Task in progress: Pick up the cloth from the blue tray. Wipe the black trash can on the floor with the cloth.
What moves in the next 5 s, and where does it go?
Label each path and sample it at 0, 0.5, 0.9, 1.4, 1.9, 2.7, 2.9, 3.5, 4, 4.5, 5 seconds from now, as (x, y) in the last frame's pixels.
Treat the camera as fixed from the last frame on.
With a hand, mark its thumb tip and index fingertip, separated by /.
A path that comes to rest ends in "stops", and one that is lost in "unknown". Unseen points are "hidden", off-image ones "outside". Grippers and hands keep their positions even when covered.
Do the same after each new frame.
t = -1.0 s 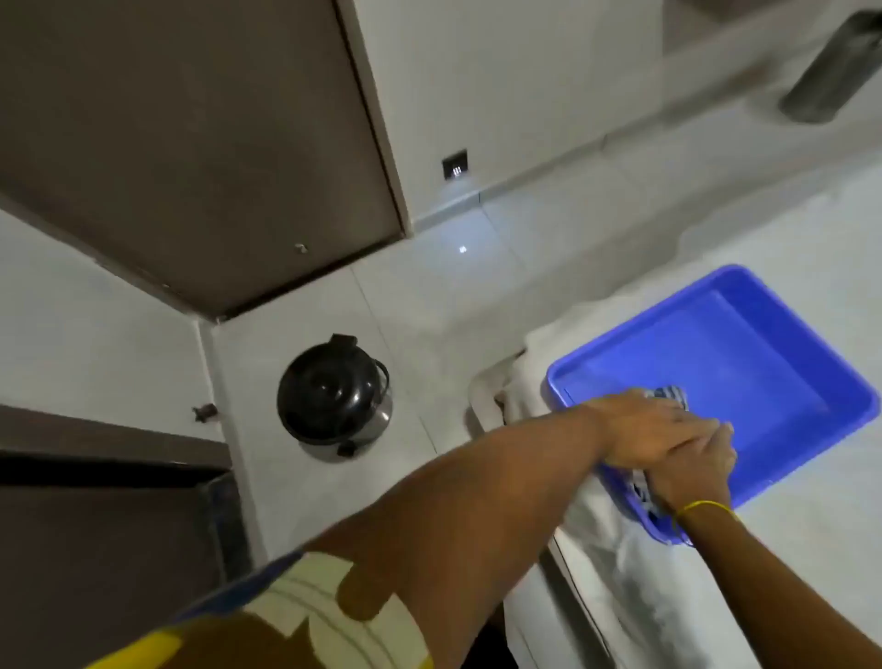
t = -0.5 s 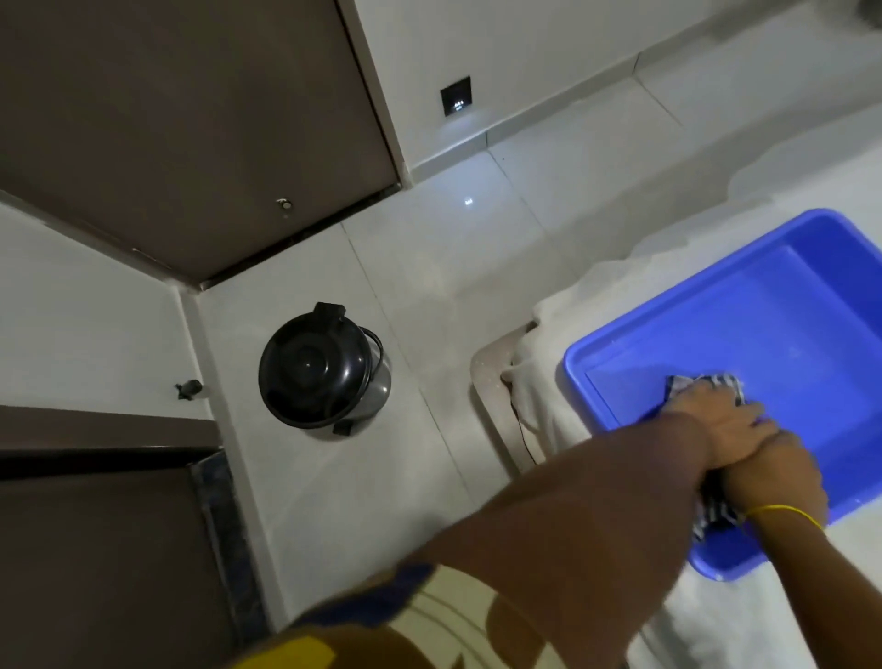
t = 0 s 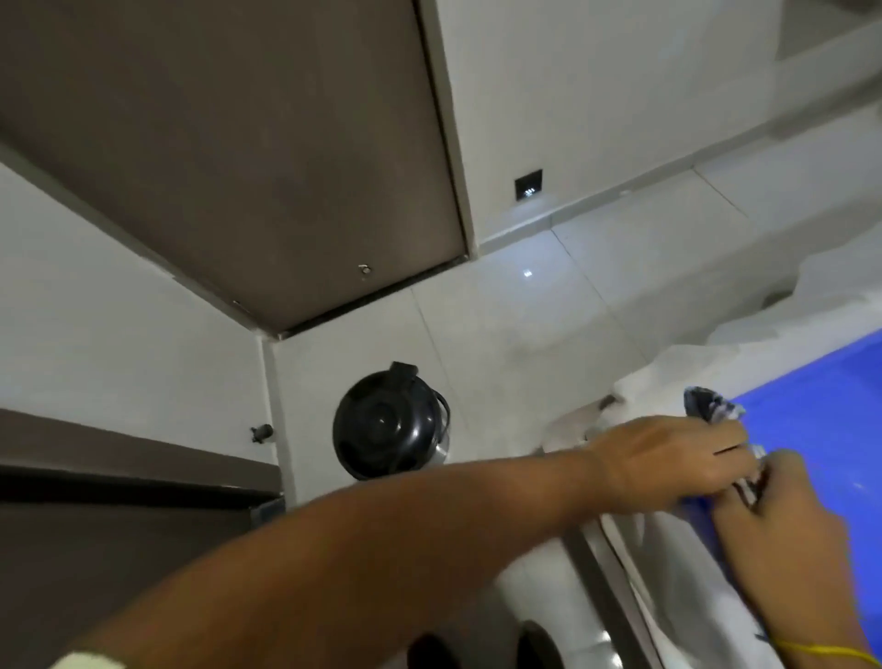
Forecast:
checkered cloth: (724, 428) (464, 466) (445, 454) (460, 444) (452, 440) (455, 426) (453, 421) (459, 432) (446, 428) (431, 429) (412, 424)
black pedal trash can: (391, 425) (391, 425) (391, 425) (403, 460) (398, 460) (398, 459) (399, 462) (395, 449) (392, 447) (385, 440) (371, 432)
left hand: (696, 458)/(708, 462) (459, 452)/(476, 428) (419, 461)/(410, 448) (417, 436)/(403, 435) (394, 422)/(383, 429) (397, 413)/(384, 425) (412, 427)/(407, 428) (406, 405)/(399, 406) (422, 432)/(417, 419) (396, 413)/(390, 407) (367, 394)/(362, 391)
right hand: (718, 478)/(749, 497) (467, 456)/(460, 446) (447, 458)/(448, 460) (455, 450)/(467, 429) (444, 446)/(449, 426) (438, 433)/(440, 415) (441, 431)/(440, 412) (459, 441)/(459, 432) (444, 441)/(449, 423) (426, 453)/(428, 431) (405, 451)/(404, 430)

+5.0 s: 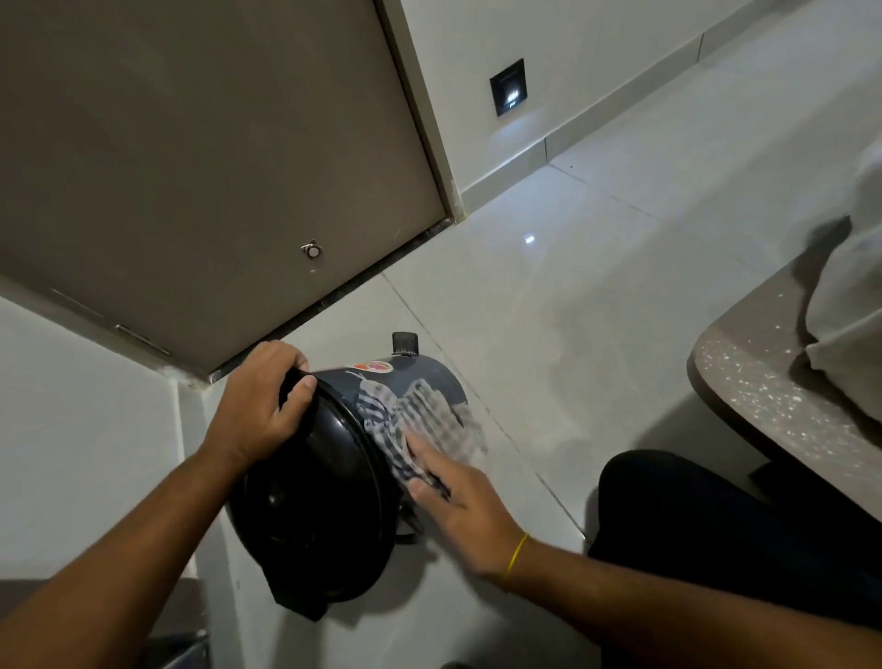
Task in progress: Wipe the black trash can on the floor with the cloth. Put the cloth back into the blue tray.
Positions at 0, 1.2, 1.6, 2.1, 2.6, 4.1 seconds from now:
checkered cloth: (418, 425) (411, 437) (417, 412) (463, 466) (435, 446) hidden
black pedal trash can: (345, 469) (349, 495) (340, 506) (344, 504) (350, 506) hidden
left hand: (308, 373)/(302, 377) (333, 407)/(313, 439) (302, 401)/(279, 450) (324, 388)/(296, 430) (360, 416)/(329, 433) unknown
right hand: (413, 484)/(403, 441) (409, 497)/(393, 443) (415, 453)/(409, 419) (451, 476)/(452, 468) (446, 455)/(431, 453) unknown

